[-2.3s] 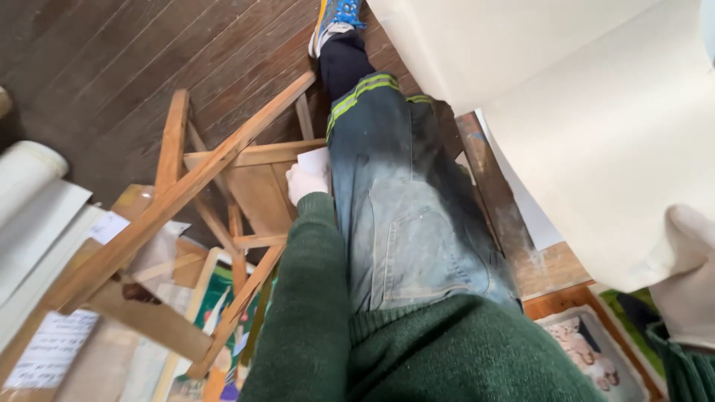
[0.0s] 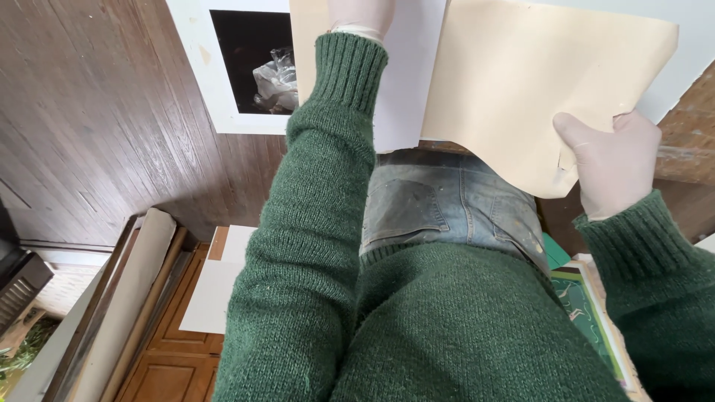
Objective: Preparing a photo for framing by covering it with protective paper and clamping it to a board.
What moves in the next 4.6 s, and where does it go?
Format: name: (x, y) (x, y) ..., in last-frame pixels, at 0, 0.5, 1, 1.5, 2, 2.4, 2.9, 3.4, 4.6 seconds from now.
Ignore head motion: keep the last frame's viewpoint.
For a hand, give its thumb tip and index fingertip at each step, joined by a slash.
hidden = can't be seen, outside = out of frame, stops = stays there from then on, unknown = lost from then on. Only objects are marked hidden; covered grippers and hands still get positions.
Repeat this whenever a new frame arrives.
beige protective paper sheet: (486, 78) (481, 80) (473, 77) (462, 80) (457, 83) (461, 80) (460, 73) (469, 75) (457, 73)
orange spring clamp: hidden hidden (177, 51) (354, 193) (380, 155) (381, 146) (382, 142) hidden hidden
right hand: (561, 120)/(562, 110) (561, 122)/(564, 107) (552, 119)/(559, 96) (550, 120)/(559, 98) (549, 123)/(559, 99) (550, 122)/(558, 100) (546, 127)/(553, 106) (545, 129)/(551, 113) (536, 133)/(549, 124)

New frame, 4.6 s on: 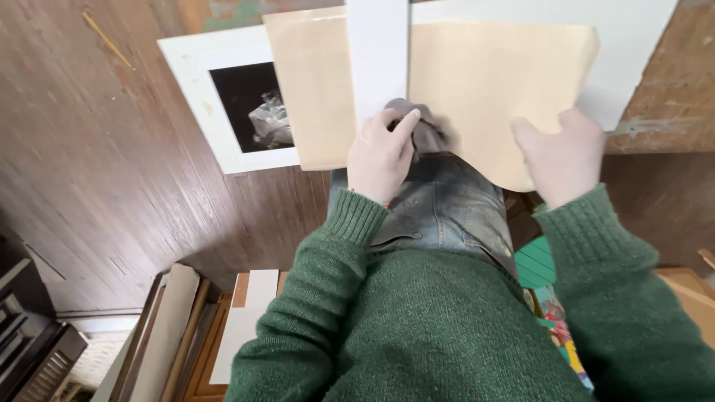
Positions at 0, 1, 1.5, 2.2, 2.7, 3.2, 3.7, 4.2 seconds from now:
beige protective paper sheet: (436, 84) (467, 84) (449, 72) (452, 92) (441, 75) (435, 91) (461, 94) (449, 92)
crumpled gray cloth: (419, 126) (433, 76) (433, 97) (441, 56) (437, 106) (448, 124) (454, 57) (454, 51)
left hand: (403, 131)/(412, 105) (416, 93)/(430, 63) (422, 110)/(429, 89) (426, 71)/(429, 57) (423, 118)/(428, 101) (439, 141)/(438, 130) (430, 82)/(441, 64) (432, 64)/(443, 47)
right hand: (517, 121)/(527, 113) (521, 115)/(529, 105) (519, 114)/(527, 103) (527, 113)/(536, 101) (536, 106)/(547, 93) (534, 101)/(546, 88) (539, 101)/(548, 88) (535, 99)/(546, 97)

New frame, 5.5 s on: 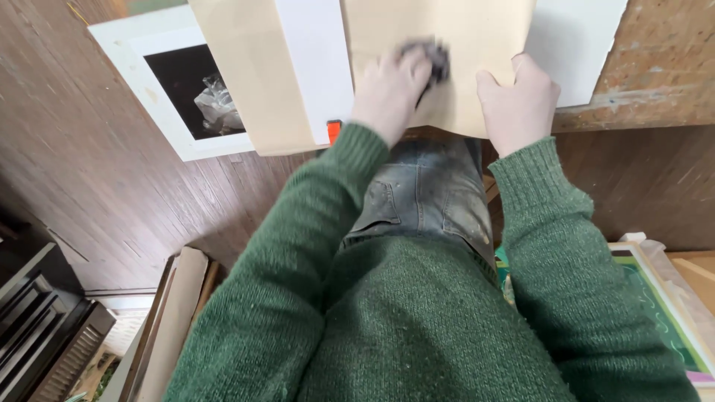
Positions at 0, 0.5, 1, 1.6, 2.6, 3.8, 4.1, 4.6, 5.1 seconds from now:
beige protective paper sheet: (369, 47) (358, 23) (360, 50) (369, 58) (367, 75) (365, 88) (367, 90) (365, 83) (370, 79)
crumpled gray cloth: (429, 63) (436, 25) (387, 77) (433, 65) (442, 8) (395, 104) (443, 95) (403, 82) (447, 44)
left hand: (413, 82)/(422, 66) (404, 47)/(423, 13) (398, 104)/(384, 82) (437, 79)/(416, 66) (433, 27)/(411, 11) (413, 116)/(395, 103) (439, 116)/(422, 100) (426, 93)/(407, 82) (443, 56)/(426, 49)
right hand: (485, 74)/(499, 76) (490, 69)/(504, 76) (493, 72)/(500, 76) (485, 73)/(495, 73) (489, 64)/(492, 61) (485, 76)/(494, 74) (484, 78)/(492, 74) (494, 72)/(500, 72) (494, 71)/(503, 74)

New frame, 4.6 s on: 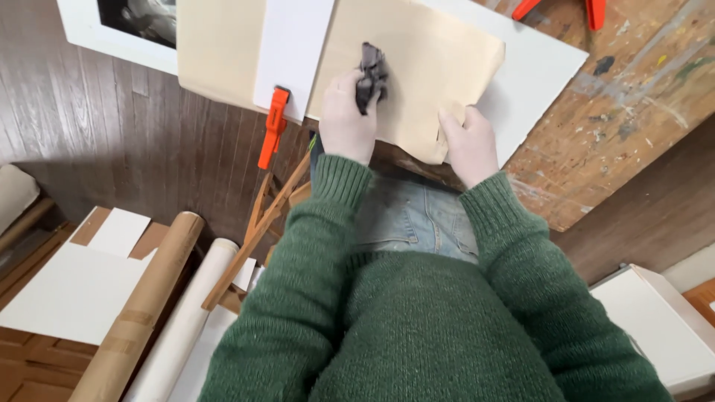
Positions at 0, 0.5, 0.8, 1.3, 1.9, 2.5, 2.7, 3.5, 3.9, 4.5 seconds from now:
beige protective paper sheet: (338, 54) (343, 53) (343, 52) (345, 49) (345, 54) (344, 52) (343, 57) (349, 22) stops
crumpled gray cloth: (371, 77) (422, 65) (431, 46) (426, 31) (430, 61) (422, 93) (412, 107) (459, 150) (336, 44) (397, 51)
left hand: (386, 99)/(375, 79) (414, 74)/(403, 59) (423, 63)/(414, 40) (435, 50)/(425, 27) (420, 81)/(413, 56) (419, 115)/(415, 89) (411, 125)/(403, 102) (404, 154)/(409, 126) (316, 21)/(309, 18) (322, 5)/(321, 5)
right hand: (447, 109)/(450, 114) (448, 109)/(452, 117) (453, 106)/(456, 113) (461, 95)/(457, 89) (463, 98)/(454, 100) (459, 109)/(453, 121) (456, 127)/(447, 128) (459, 139)/(470, 123) (341, 63)/(344, 35) (408, 50)/(408, 38)

